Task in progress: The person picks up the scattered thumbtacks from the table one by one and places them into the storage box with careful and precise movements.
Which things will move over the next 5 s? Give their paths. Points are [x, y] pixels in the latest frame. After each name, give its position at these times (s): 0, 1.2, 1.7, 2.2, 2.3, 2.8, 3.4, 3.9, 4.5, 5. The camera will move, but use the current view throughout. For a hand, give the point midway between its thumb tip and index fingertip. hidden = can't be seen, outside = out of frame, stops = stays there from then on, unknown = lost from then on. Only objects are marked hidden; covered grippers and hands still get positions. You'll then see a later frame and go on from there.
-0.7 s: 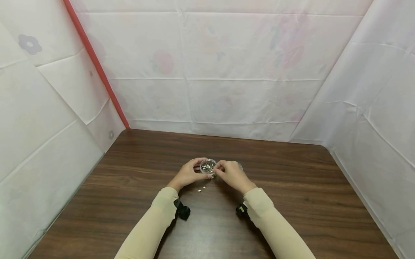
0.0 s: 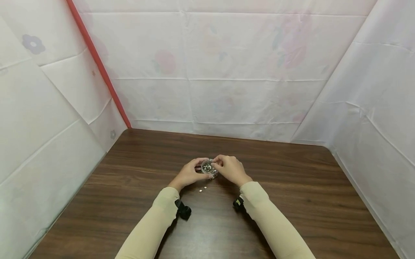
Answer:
silver thumbtack: [206, 187] [206, 187] [205, 188] [205, 188] [205, 188] [212, 175] [215, 167] [215, 166] hidden hidden

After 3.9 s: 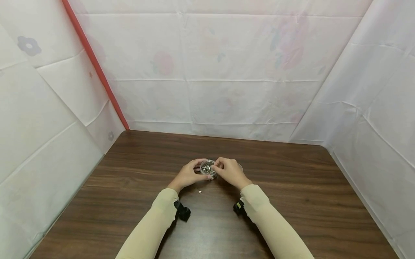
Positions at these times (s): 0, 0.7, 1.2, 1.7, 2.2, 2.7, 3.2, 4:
right hand: [207, 168] [204, 175] [199, 185] [195, 191] [195, 194] [199, 194] [200, 194] unknown

